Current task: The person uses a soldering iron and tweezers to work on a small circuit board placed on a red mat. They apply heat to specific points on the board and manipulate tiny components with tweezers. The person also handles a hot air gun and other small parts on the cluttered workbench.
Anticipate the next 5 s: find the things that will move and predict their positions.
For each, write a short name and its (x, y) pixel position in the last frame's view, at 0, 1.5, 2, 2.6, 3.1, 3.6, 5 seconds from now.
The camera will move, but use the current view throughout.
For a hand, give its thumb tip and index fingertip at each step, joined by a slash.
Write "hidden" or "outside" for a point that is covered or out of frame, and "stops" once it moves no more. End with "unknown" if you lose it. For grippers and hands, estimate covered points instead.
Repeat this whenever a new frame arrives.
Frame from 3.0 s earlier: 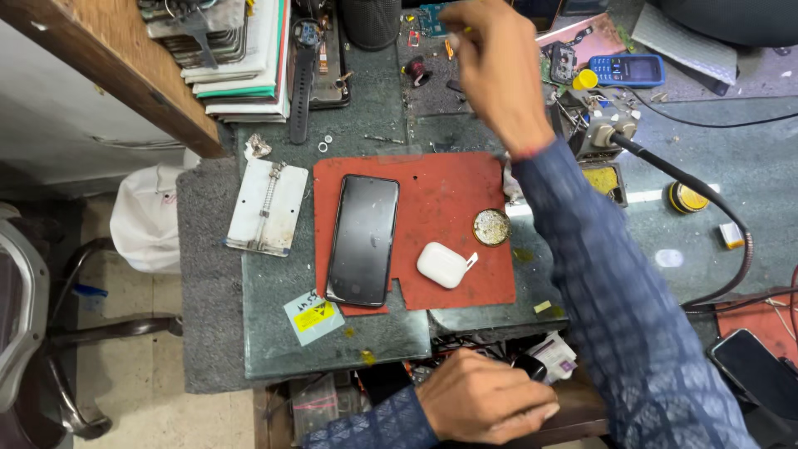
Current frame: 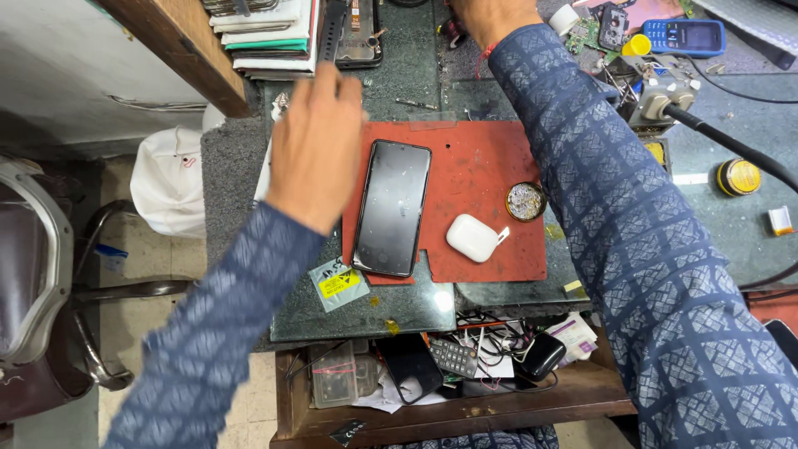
white earbud case: (473, 237) (473, 237) (452, 182) (420, 59) (419, 73) (419, 73) hidden
small teal circuit board: (466, 174) (466, 174) (466, 174) (466, 174) (465, 206) (462, 242) (443, 224)
black corded soldering iron: (683, 117) (683, 117) (683, 117) (683, 117) (689, 124) (601, 250) (574, 262)
left hand: (360, 127)/(347, 104) (447, 234)/(448, 193) (456, 209)/(450, 162) (435, 109)/(423, 67) (423, 218)/(426, 147) (435, 253)/(433, 196) (457, 210)/(450, 180)

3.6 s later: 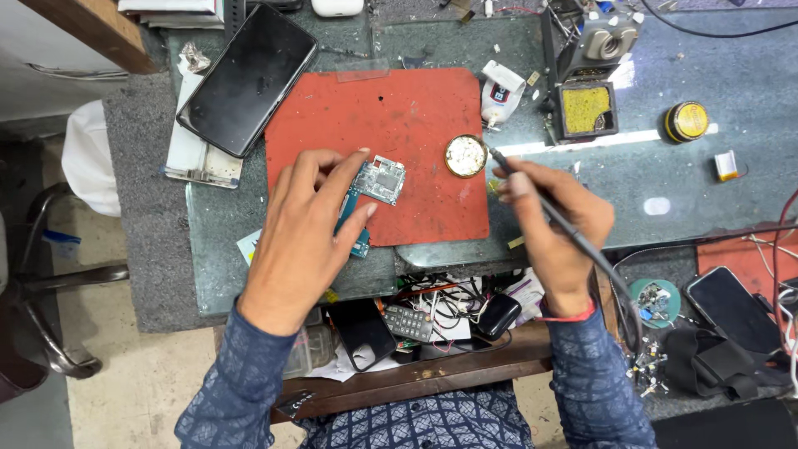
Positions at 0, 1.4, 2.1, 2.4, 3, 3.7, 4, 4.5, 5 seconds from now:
small teal circuit board: (369, 193) (367, 180) (368, 175) (368, 178) (361, 183) stops
black corded soldering iron: (541, 202) (514, 215) (511, 216) (509, 220) (476, 225) (453, 227) (445, 241) stops
left hand: (369, 214)/(361, 151) (399, 169)/(389, 136) (395, 160)/(389, 134) (396, 160)/(388, 134) (402, 166)/(390, 127) (401, 169)/(382, 136) (400, 168)/(376, 137) (401, 169)/(379, 142) (402, 170)/(380, 143)
right hand: (524, 180)/(518, 162) (500, 187)/(509, 189) (494, 187)/(500, 182) (493, 187)/(499, 184) (458, 204)/(455, 186) (428, 205)/(434, 196) (420, 207)/(425, 202) stops

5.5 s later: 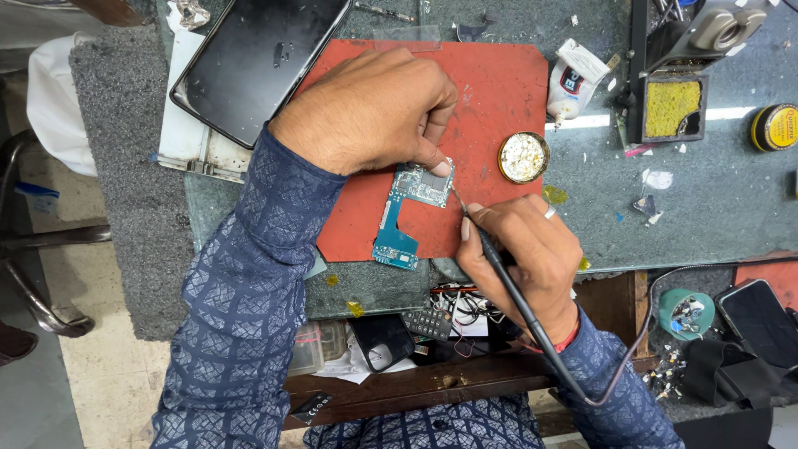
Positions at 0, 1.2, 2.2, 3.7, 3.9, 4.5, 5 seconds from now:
black corded soldering iron: (500, 267) (504, 263) (526, 252) (516, 265) (515, 267) (512, 267) (518, 265)
right hand: (468, 223)/(478, 219) (467, 221)/(476, 215) (487, 222)/(500, 210) (472, 220)/(490, 226) (472, 221)/(490, 227) (472, 227)/(486, 232) (475, 231)/(498, 227)

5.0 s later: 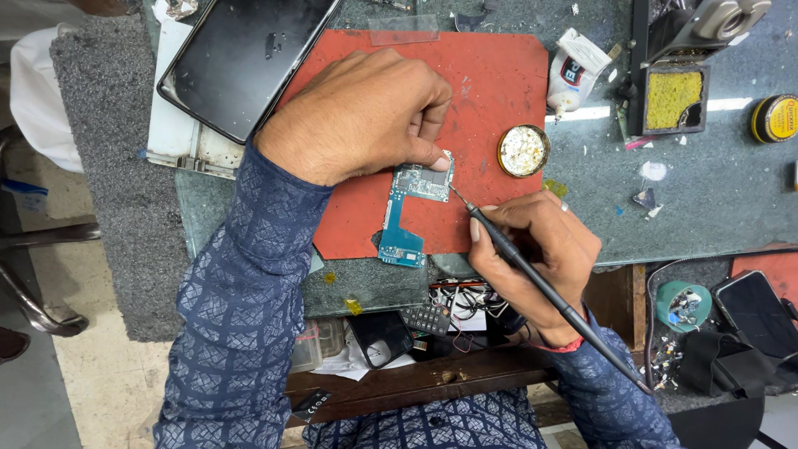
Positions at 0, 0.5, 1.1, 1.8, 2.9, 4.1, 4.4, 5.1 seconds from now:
black corded soldering iron: (519, 258) (505, 257) (505, 262) (504, 263) stops
right hand: (475, 224)/(498, 220) (471, 224)/(489, 220) (470, 227)/(489, 224) (470, 229)/(487, 229) (469, 229)/(485, 233) (471, 233)/(486, 240) (470, 235)/(485, 241) (468, 234)/(479, 235)

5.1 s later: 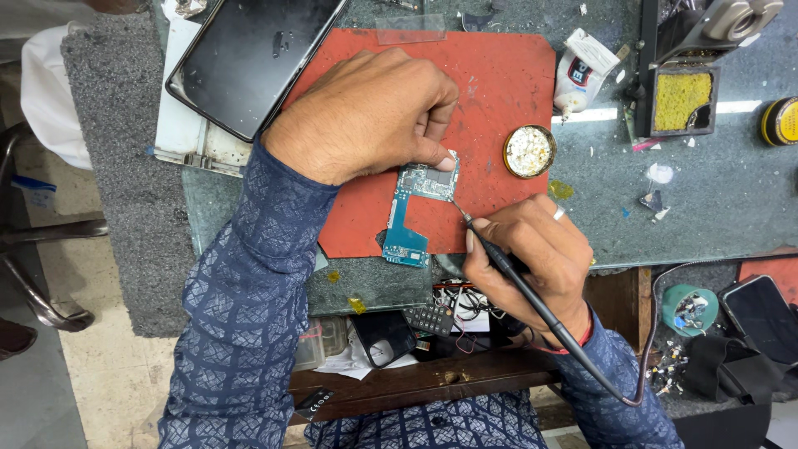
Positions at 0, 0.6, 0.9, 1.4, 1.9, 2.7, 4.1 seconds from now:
black corded soldering iron: (507, 268) (507, 268) (507, 262) (508, 262) (508, 263) (504, 258) (573, 229)
right hand: (474, 233)/(484, 235) (474, 232)/(485, 234) (474, 230)/(487, 231) (474, 230)/(487, 230) (476, 229)/(486, 227) (471, 229)/(480, 222) (544, 180)/(556, 177)

